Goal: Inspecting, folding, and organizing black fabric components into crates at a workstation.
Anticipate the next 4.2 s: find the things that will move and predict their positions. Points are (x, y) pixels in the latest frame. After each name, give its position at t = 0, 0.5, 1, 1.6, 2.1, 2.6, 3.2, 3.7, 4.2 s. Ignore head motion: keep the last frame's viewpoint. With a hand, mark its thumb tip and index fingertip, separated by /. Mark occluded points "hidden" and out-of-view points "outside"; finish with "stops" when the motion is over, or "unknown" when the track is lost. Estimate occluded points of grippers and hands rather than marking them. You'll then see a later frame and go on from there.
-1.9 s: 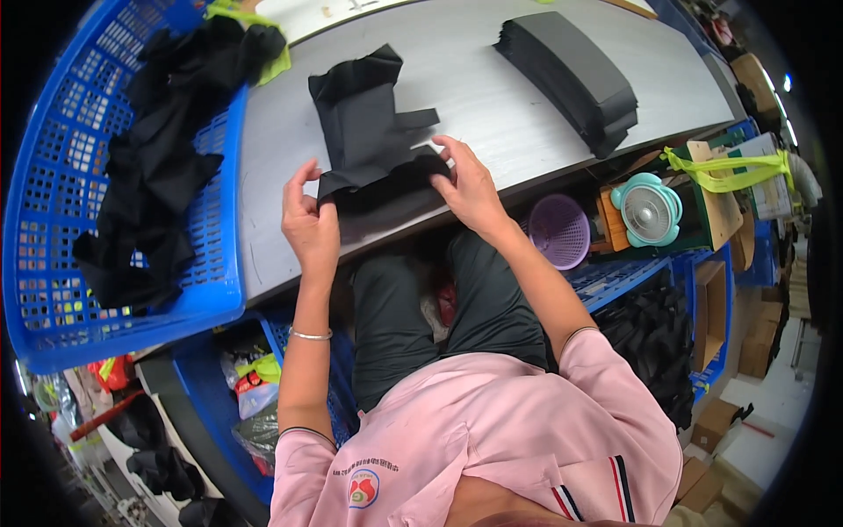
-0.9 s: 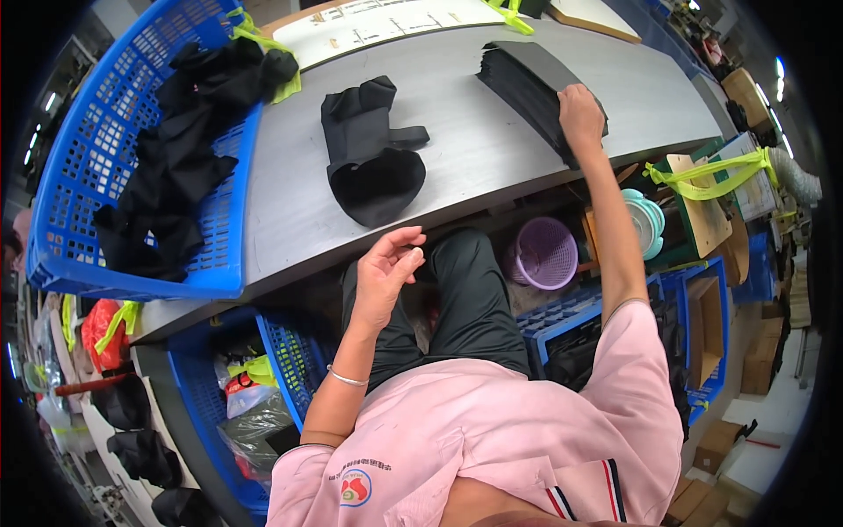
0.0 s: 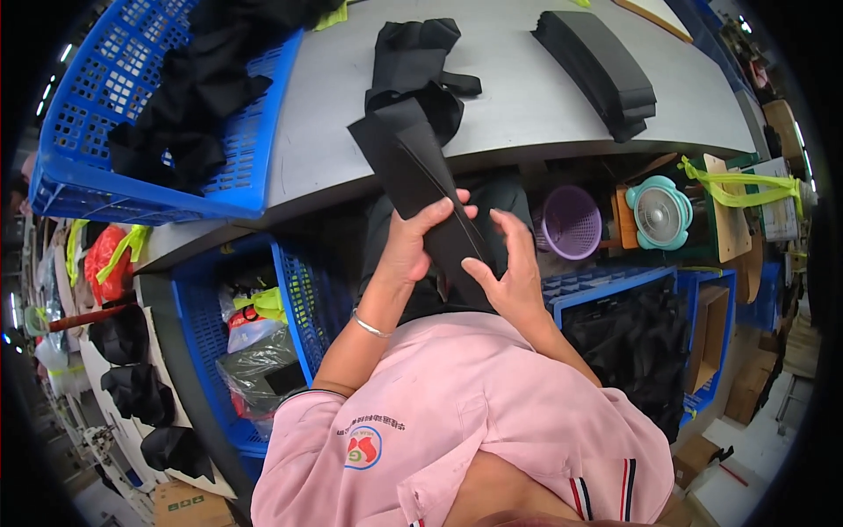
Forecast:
black fabric sleeve with strap loop: (415, 69) (413, 67) (445, 103) (482, 133) (488, 134) (488, 137) (478, 123) (440, 112) (459, 87)
flat black stiffener panel: (419, 184) (453, 190) (465, 204) (480, 221) (486, 220) hidden hidden hidden hidden
left hand: (450, 202)/(454, 188) (379, 135)/(383, 106) (441, 193)/(477, 168) (443, 202)/(456, 154) (453, 209)/(468, 161) (453, 211)/(470, 168) (444, 211)/(443, 157) (394, 197)/(394, 170) (439, 190)/(446, 208)
right hand: (480, 249)/(494, 223) (479, 225)/(471, 202) (462, 166)/(461, 152) (500, 163)/(487, 147) (513, 168)/(496, 147) (510, 170)/(491, 148) (486, 160)/(485, 141) (438, 180)/(431, 163) (425, 177)/(419, 158)

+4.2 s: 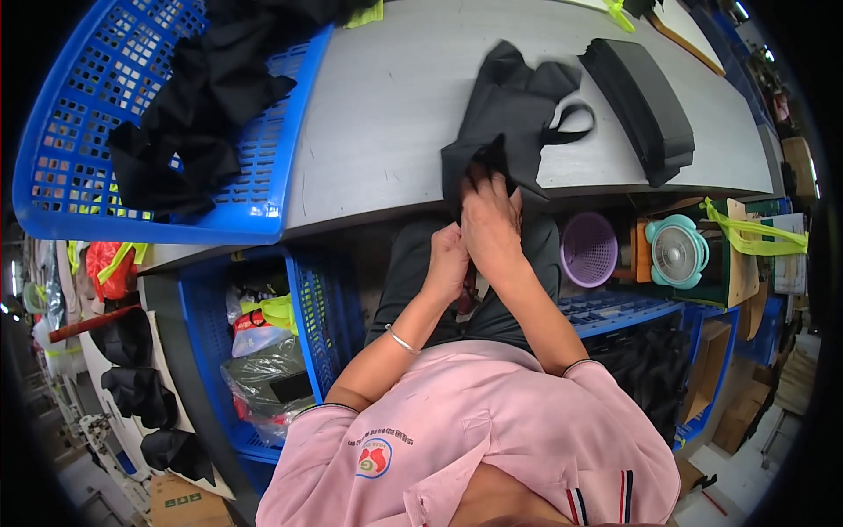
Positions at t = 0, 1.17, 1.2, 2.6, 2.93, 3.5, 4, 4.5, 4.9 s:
black fabric sleeve with strap loop: (507, 119) (470, 250) (470, 250) (440, 253) (458, 275) (486, 283) (611, 380) hidden hidden
left hand: (470, 222)/(475, 242) (423, 240)/(434, 229) (422, 243)/(435, 231) (412, 235)/(419, 227) (425, 250)/(430, 238) (469, 273)/(470, 259) (482, 284)/(483, 270) (470, 259)/(471, 244) (279, 129)/(274, 117)
right hand: (457, 207)/(453, 186) (523, 237)/(525, 234) (517, 243)/(517, 241) (577, 199)/(575, 175) (492, 266)/(486, 254) (511, 279)/(515, 270) (631, 398)/(637, 410) (597, 374)/(626, 371) (617, 392)/(641, 385)

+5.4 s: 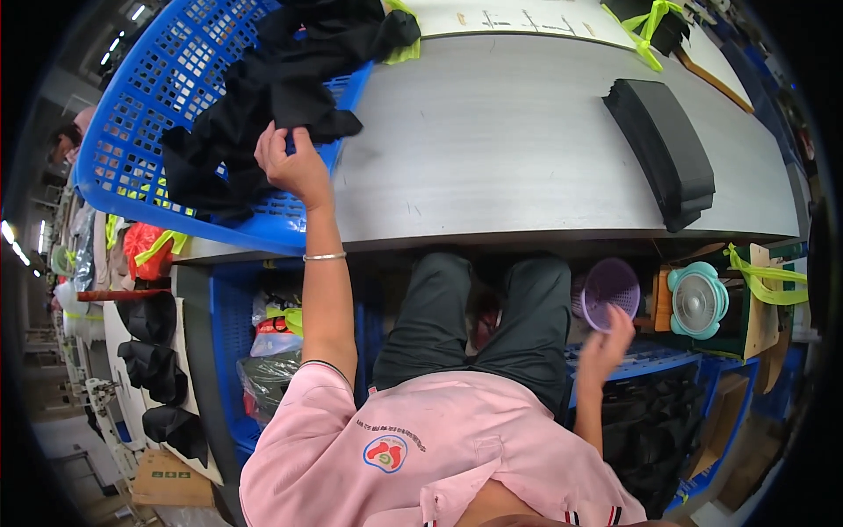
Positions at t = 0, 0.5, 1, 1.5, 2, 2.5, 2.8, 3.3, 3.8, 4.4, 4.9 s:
black fabric sleeve with strap loop: (306, 108) (474, 210) (532, 228) (507, 257) (548, 328) (557, 313) (575, 257) (506, 238) (478, 269) (481, 316) (489, 338)
left hand: (299, 128)/(291, 128) (430, 235)/(419, 217) (491, 257)/(520, 232) (545, 339)/(552, 324) (523, 312)/(522, 287) (518, 262)/(511, 242) (556, 353)/(563, 319) (467, 190)/(481, 194) (465, 217)/(467, 221) (446, 232)/(468, 233) (500, 310)/(516, 291)
right hand: (602, 336)/(611, 313) (506, 233)/(505, 220) (510, 306)/(514, 292) (511, 257)/(508, 238) (534, 228)/(525, 201) (517, 254)/(521, 213) (571, 175)/(569, 163) (481, 260)/(480, 238) (519, 307)/(545, 276) (531, 275)/(521, 281) (415, 333)/(412, 327)

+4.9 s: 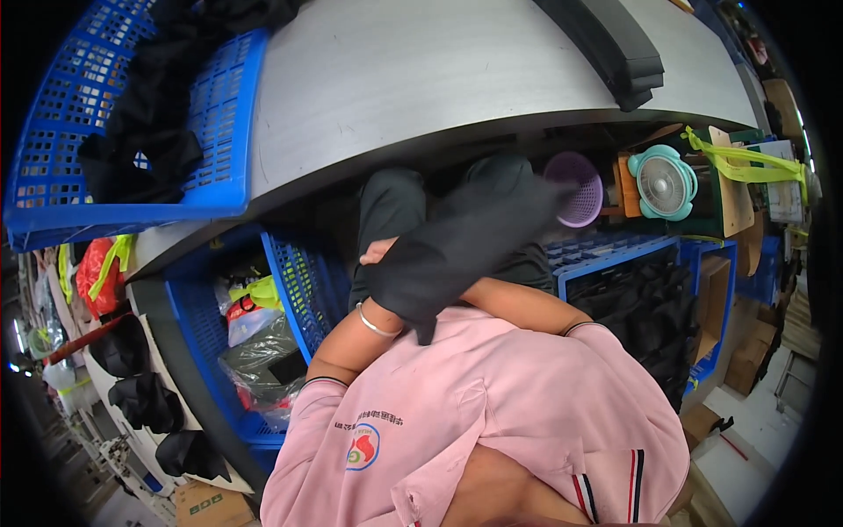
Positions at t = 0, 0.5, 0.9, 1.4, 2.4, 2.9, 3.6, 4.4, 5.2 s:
black fabric sleeve with strap loop: (461, 244) (383, 220) (378, 236) (382, 198) (399, 74) (411, 70) (394, 75) (405, 51) (399, 37)
left hand: (466, 207)/(477, 184) (416, 171)/(404, 136) (409, 181)/(404, 145) (419, 212)/(410, 168) (332, 117)/(326, 105) (416, 107)/(417, 97) (345, 123)/(344, 107) (359, 103)/(366, 82) (380, 118)/(369, 95)
right hand: (381, 262)/(376, 258) (463, 182)/(460, 173) (462, 169)/(459, 183) (453, 160)/(468, 119) (473, 89)/(476, 77) (422, 132)/(430, 115) (415, 130)/(429, 119) (455, 94)/(459, 87) (616, 39)/(621, 38)

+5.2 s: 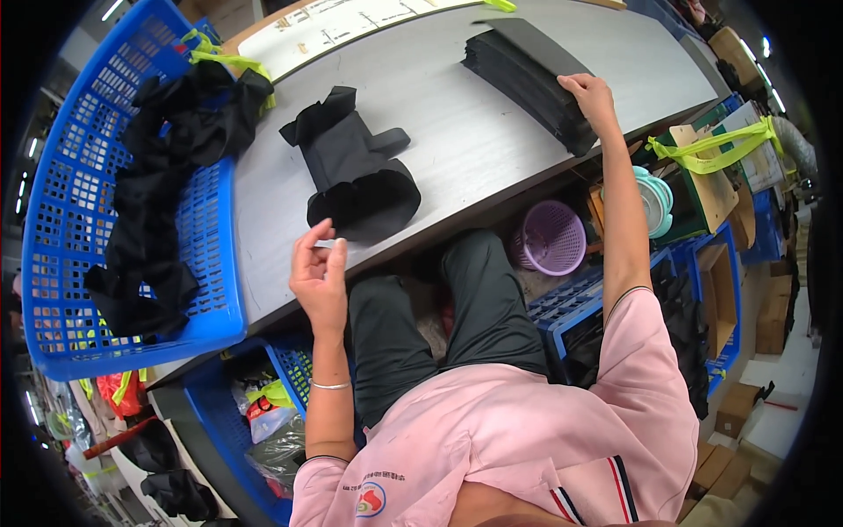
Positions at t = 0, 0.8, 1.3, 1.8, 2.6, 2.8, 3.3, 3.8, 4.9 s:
black fabric sleeve with strap loop: (349, 165) (349, 165) (349, 165) (355, 145) (432, 221) (435, 235) (429, 236) (425, 225) (399, 185)
flat black stiffener panel: (543, 50) (426, 286) (401, 276) (419, 271) hidden hidden hidden hidden hidden
left hand: (343, 243)/(329, 223) (438, 301)/(458, 265) (431, 286)/(416, 259) (359, 212)/(368, 179) (433, 297)/(402, 255) (421, 305)/(430, 273) (422, 305)/(427, 270) (410, 313)/(407, 264) (406, 273)/(415, 267)
right hand: (555, 82)/(560, 78) (480, 331)/(480, 332) (450, 320)/(447, 293) (443, 274)/(440, 248) (463, 217)/(447, 201) (471, 230)/(452, 213) (463, 235)/(445, 220) (458, 223)/(438, 210) (392, 265)/(388, 250)

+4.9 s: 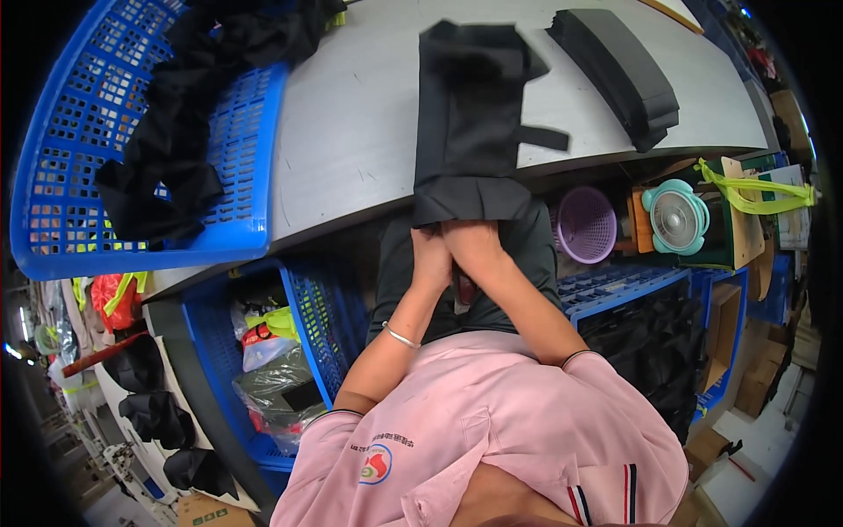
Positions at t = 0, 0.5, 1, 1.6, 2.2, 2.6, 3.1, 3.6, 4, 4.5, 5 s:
black fabric sleeve with strap loop: (470, 125) (478, 130) (420, 187) (470, 263) (517, 307) (553, 335) (618, 387) (633, 401) (635, 402) (644, 374) (644, 359)
left hand: (451, 218)/(462, 214) (432, 212)/(413, 192) (389, 217)/(400, 192) (427, 241)/(443, 238) (473, 259)/(481, 240) (520, 278)/(534, 255) (581, 366)/(590, 342) (604, 372)/(605, 371) (610, 388)/(611, 375) (620, 356)/(620, 348) (627, 337)/(619, 323)
right hand: (441, 206)/(441, 189) (449, 208)/(454, 190) (441, 277)/(444, 269) (506, 249)/(508, 253) (541, 291)/(540, 275) (576, 312)/(579, 304) (635, 363)/(631, 356) (632, 397)/(632, 390) (636, 391)/(641, 384) (638, 391)/(636, 370) (619, 376)/(625, 360)

